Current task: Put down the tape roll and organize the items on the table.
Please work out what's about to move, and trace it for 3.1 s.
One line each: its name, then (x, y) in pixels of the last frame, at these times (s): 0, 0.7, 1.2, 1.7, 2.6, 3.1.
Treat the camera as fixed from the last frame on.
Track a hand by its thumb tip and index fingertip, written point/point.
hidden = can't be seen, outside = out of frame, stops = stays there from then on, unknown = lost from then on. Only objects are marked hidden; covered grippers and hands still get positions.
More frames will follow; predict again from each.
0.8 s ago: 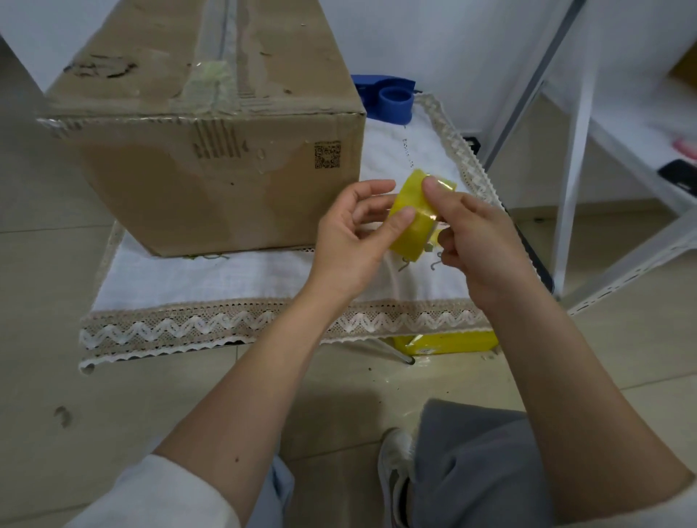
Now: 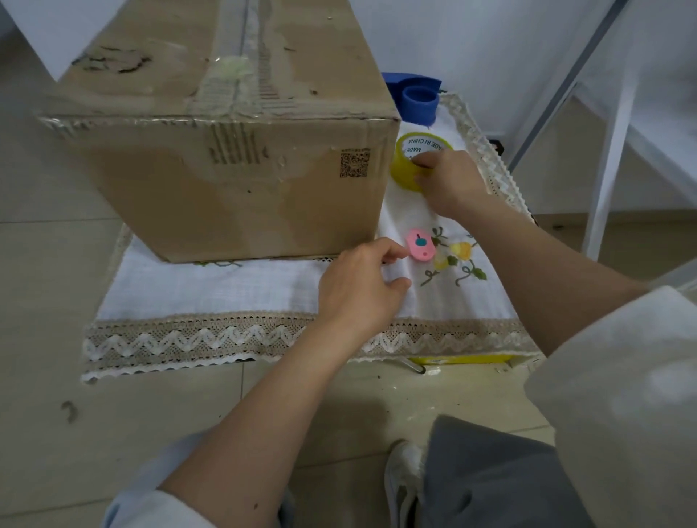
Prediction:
small pink oval cutter: (419, 244) (424, 246) (481, 145) (457, 143) (463, 156) (480, 155)
left hand: (407, 275)/(407, 248) (412, 283)/(418, 253) (432, 264)/(433, 240) (444, 255)/(442, 230) (435, 269)/(436, 243) (403, 267)/(408, 245)
right hand: (428, 177)/(412, 156) (397, 245)/(417, 224) (485, 132)/(478, 133) (449, 129)/(455, 134) (478, 159)/(470, 138) (486, 106)/(475, 127)

